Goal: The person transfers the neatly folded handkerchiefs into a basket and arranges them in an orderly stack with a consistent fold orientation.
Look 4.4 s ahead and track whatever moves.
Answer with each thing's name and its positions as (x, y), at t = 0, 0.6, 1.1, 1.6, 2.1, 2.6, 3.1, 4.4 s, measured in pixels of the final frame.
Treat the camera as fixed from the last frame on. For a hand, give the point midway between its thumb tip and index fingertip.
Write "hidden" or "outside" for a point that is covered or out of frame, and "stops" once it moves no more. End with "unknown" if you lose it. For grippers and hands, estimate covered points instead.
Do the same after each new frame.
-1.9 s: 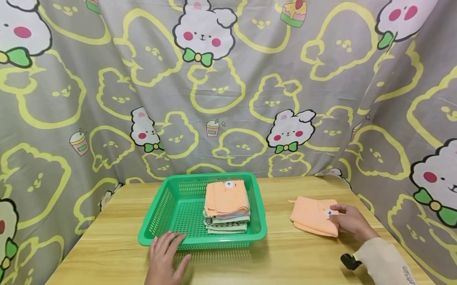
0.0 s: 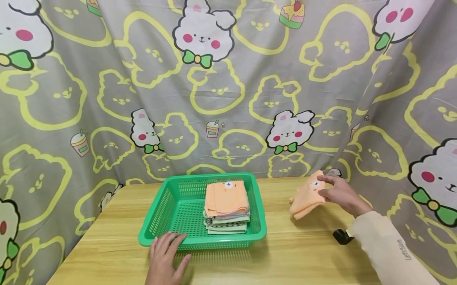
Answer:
folded peach handkerchief: (308, 196) (295, 188) (287, 182) (282, 174) (279, 171) (275, 167) (267, 165) (245, 169)
right hand: (320, 186) (307, 178) (300, 172) (295, 165) (292, 161) (287, 157) (278, 156) (258, 161)

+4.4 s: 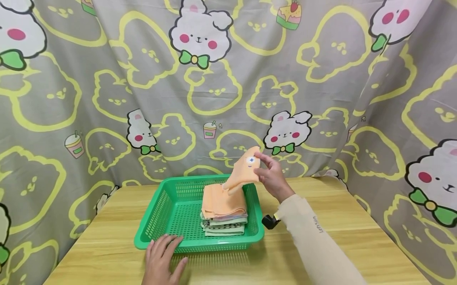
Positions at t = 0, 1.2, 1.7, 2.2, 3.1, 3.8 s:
folded peach handkerchief: (243, 170) (232, 178) (226, 182) (220, 185) (221, 195) hidden
right hand: (255, 162) (240, 166) (235, 170) (229, 172) (235, 184) unknown

